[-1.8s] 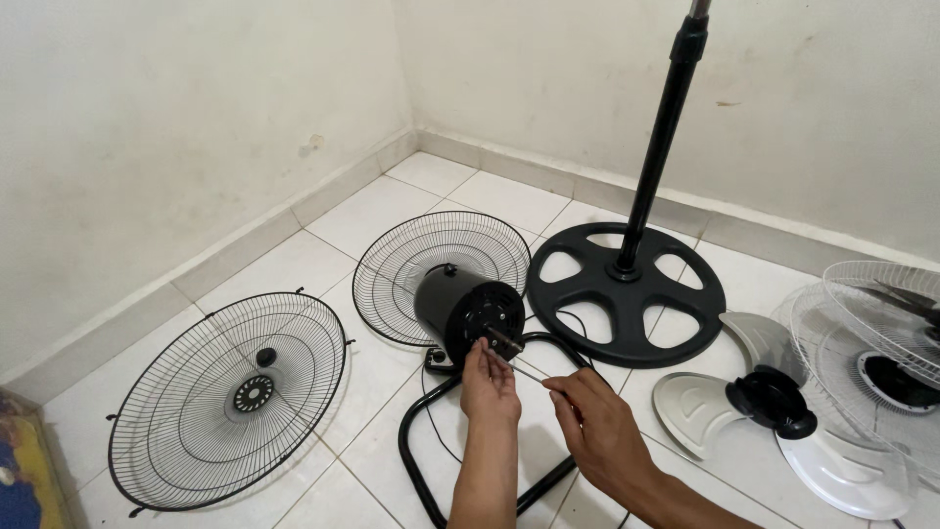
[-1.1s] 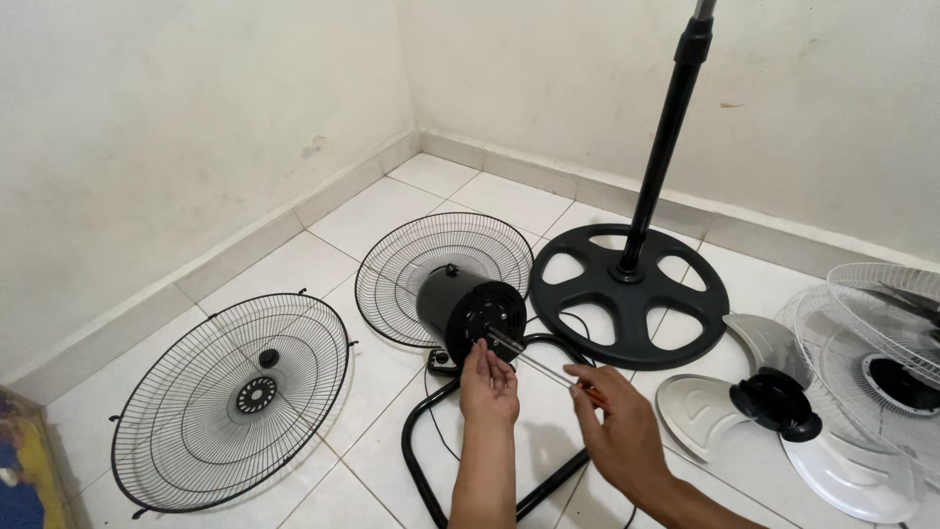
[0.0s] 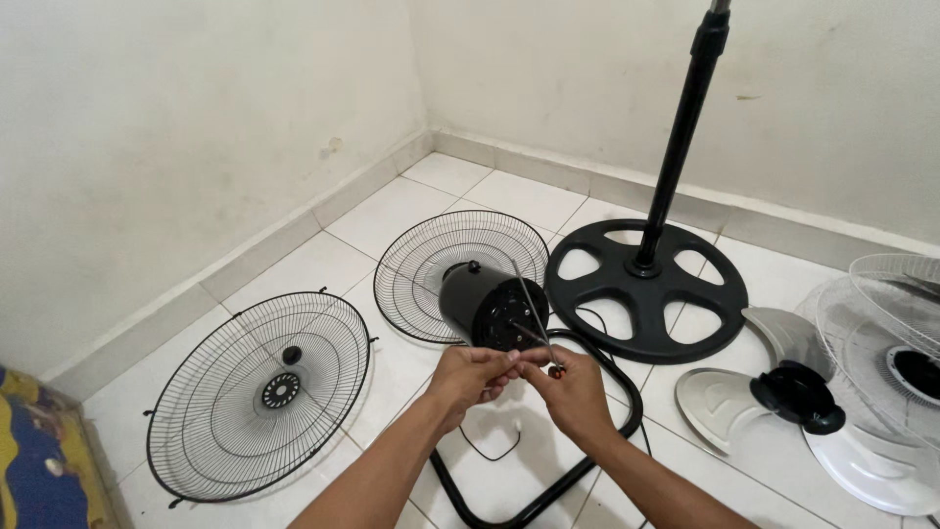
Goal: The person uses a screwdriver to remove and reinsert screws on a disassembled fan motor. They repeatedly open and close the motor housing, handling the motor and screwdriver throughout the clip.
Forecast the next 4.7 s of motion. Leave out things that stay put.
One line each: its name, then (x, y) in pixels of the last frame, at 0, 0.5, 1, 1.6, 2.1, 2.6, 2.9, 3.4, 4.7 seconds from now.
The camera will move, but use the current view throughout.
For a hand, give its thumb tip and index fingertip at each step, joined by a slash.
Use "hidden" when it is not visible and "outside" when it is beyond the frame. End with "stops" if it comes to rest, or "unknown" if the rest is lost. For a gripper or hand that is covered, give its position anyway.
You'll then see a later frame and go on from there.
long screwdriver: (540, 326) (520, 352) (527, 336) (533, 334) stops
small metal screw: (515, 359) (505, 375) (512, 355) hidden hidden hidden hidden hidden hidden
left hand: (515, 353)/(517, 369) (498, 372)/(502, 378) (485, 344)/(469, 333) (489, 348)/(480, 298) stops
right hand: (521, 365)/(519, 361) (506, 379)/(504, 369) (512, 359)/(518, 353) (511, 350)/(519, 345) (509, 348)/(512, 343) stops

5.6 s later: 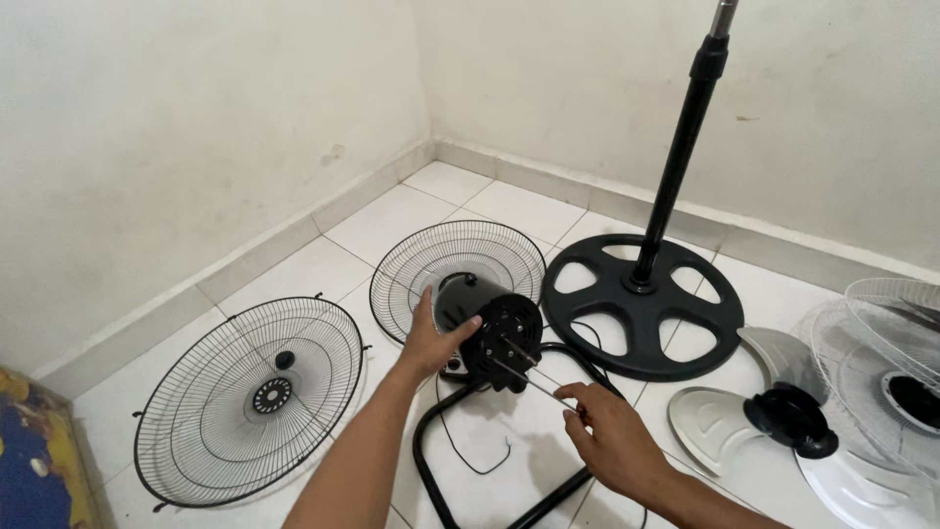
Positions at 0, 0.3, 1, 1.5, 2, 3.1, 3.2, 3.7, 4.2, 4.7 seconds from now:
long screwdriver: (552, 395) (550, 395) (541, 399) (544, 399) (545, 399) (533, 404) (531, 405) (533, 401) (537, 405) (541, 400)
left hand: (479, 322)/(427, 286) (473, 340)/(424, 304) (468, 309)/(445, 326) (464, 308)/(461, 326) (465, 308)/(459, 328) (465, 312)/(459, 332) (465, 311)/(462, 332) (466, 313)/(455, 332) (464, 312)/(454, 332) (464, 314)/(447, 335)
right hand: (568, 416)/(560, 397) (561, 419)/(551, 392) (558, 427)/(548, 402) (559, 427)/(549, 400) (560, 423)/(550, 399) (549, 424)/(541, 417) (548, 423)/(537, 418) (549, 430)/(544, 403) (547, 422)/(548, 419) (553, 414)/(551, 406)

